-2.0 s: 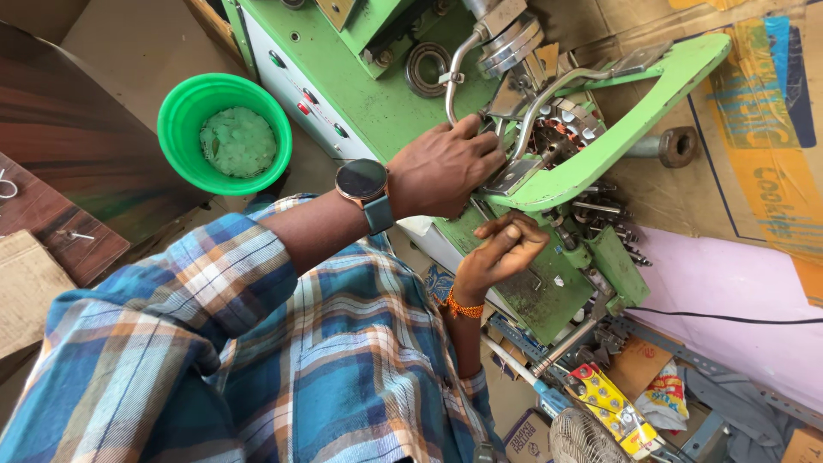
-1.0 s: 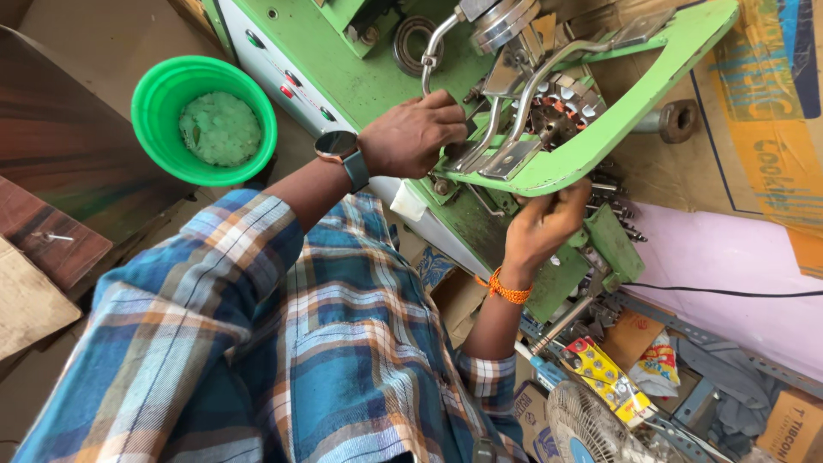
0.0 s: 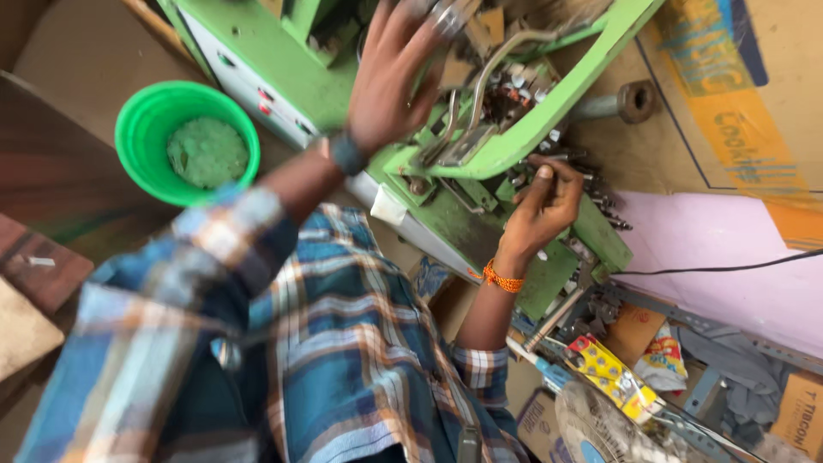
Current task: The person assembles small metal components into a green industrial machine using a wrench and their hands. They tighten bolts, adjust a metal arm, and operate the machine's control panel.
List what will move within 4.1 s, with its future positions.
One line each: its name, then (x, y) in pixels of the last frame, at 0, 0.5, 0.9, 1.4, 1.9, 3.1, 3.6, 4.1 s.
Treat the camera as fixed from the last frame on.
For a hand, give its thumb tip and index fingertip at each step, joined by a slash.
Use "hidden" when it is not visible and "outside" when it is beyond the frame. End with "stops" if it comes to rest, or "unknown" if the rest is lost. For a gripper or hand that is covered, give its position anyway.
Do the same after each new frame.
bent chrome winding arm: hidden hidden hidden (398, 47) (396, 49) (391, 42) (382, 8) (382, 8)
left hand: (437, 69)/(450, 45) outside (547, 17)/outside (404, 152)/(435, 130) (412, 137)/(436, 120) (402, 120)/(425, 109) (386, 106)/(407, 61) (382, 21)/(390, 5)
right hand: (545, 169)/(544, 167) (575, 193)/(575, 189) (611, 174)/(610, 171) (577, 186)/(576, 180) (625, 142)/(611, 145) (529, 356)/(499, 364) unknown

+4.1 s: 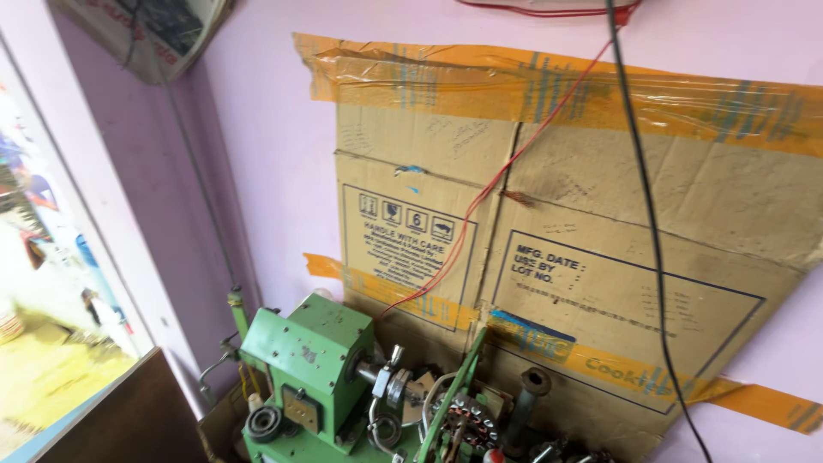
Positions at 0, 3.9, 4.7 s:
bent chrome winding arm: (374, 418) hidden (396, 428)
left hand: (380, 425)/(383, 414) (431, 365)/(430, 364) outside
right hand: (455, 430)/(430, 433) outside outside

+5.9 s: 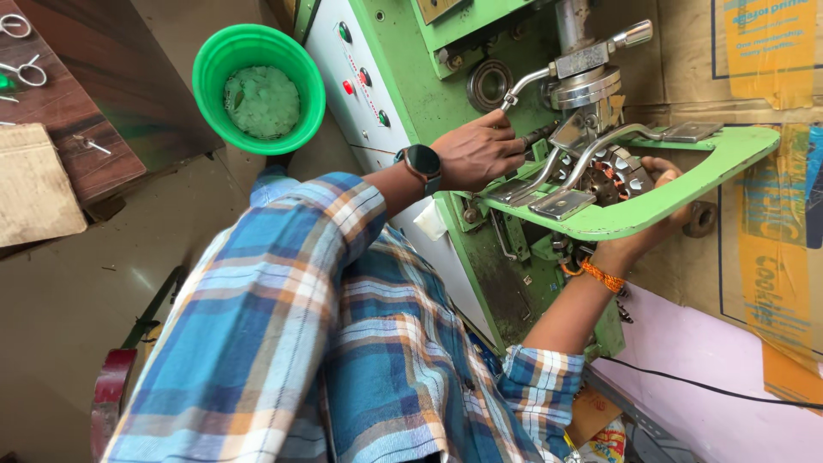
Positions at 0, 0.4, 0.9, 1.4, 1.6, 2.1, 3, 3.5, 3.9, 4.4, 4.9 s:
left hand: (502, 164)/(509, 160) (498, 160)/(512, 154) (429, 39)/outside (424, 29)/outside (435, 39)/outside (441, 53)/outside (445, 45)/outside (446, 39)/outside (447, 36)/outside (437, 19)/outside (444, 34)/outside
right hand: (676, 170)/(659, 160) (672, 173)/(648, 165) (665, 178)/(648, 165) (666, 184)/(651, 171) (668, 189)/(651, 177) (668, 188)/(649, 178) (641, 174)/(641, 176) (651, 179)/(643, 174) (650, 180)/(643, 173) (660, 180)/(646, 169) (662, 181)/(644, 170)

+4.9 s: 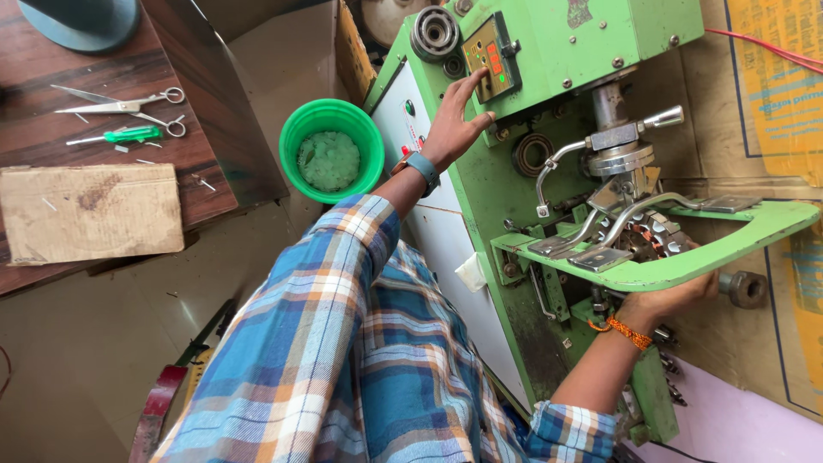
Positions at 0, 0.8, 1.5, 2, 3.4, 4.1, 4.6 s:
left hand: (497, 114)/(490, 56) (501, 114)/(492, 60) (503, 120)/(488, 60) (504, 123)/(488, 63) (496, 102)/(485, 56) (491, 90)/(488, 55) (493, 100)/(490, 56)
right hand: (712, 257)/(692, 245) (719, 260)/(696, 246) (700, 253)/(687, 244) (689, 252)/(691, 244) (714, 265)/(696, 251) (713, 261)/(692, 248) (714, 257)/(695, 246)

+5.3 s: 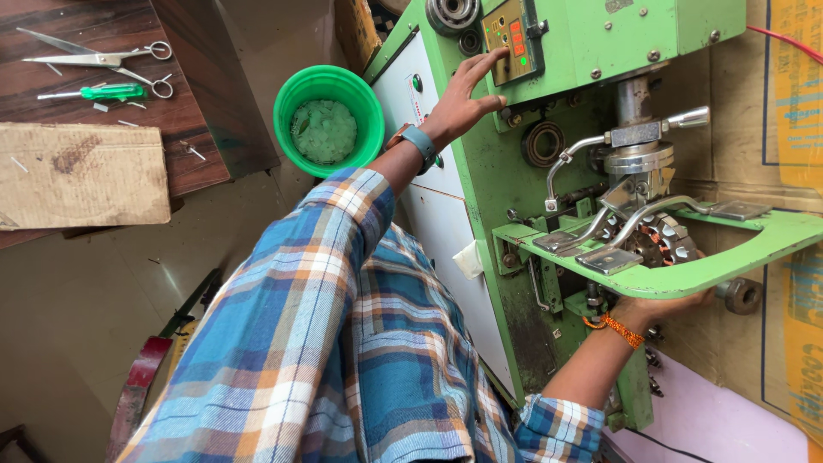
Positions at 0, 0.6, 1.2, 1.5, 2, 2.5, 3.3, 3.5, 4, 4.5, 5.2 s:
left hand: (506, 102)/(510, 45) (507, 95)/(510, 43) (510, 92)/(512, 42) (510, 92)/(512, 41) (511, 94)/(513, 41) (515, 95)/(511, 40) (510, 89)/(509, 45) (510, 88)/(508, 48) (512, 98)/(508, 41) (519, 99)/(510, 39) (526, 103)/(510, 31)
right hand: (707, 264)/(695, 250) (719, 252)/(700, 246) (713, 250)/(695, 239) (709, 251)/(697, 241) (711, 251)/(702, 243) (710, 255)/(697, 242) (711, 258)/(697, 246) (713, 258)/(699, 245) (716, 261)/(695, 247) (717, 257)/(697, 246) (708, 252)/(694, 240)

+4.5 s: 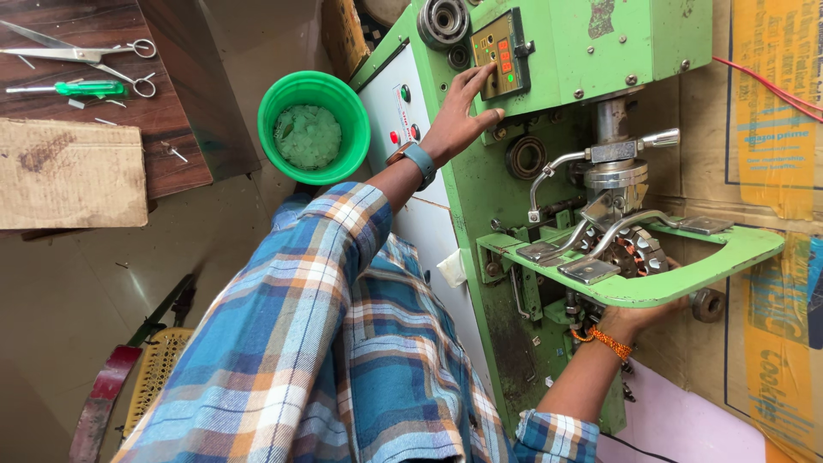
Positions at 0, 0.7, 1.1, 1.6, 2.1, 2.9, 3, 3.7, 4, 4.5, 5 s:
right hand: (682, 269)/(664, 259) (675, 265)/(662, 252) (677, 266)/(664, 254) (679, 266)/(664, 254) (677, 266)/(662, 256) (685, 270)/(671, 259) (685, 269)/(671, 261) (688, 274)/(672, 253) (685, 264)/(672, 241) (676, 264)/(665, 255) (676, 264)/(666, 252)

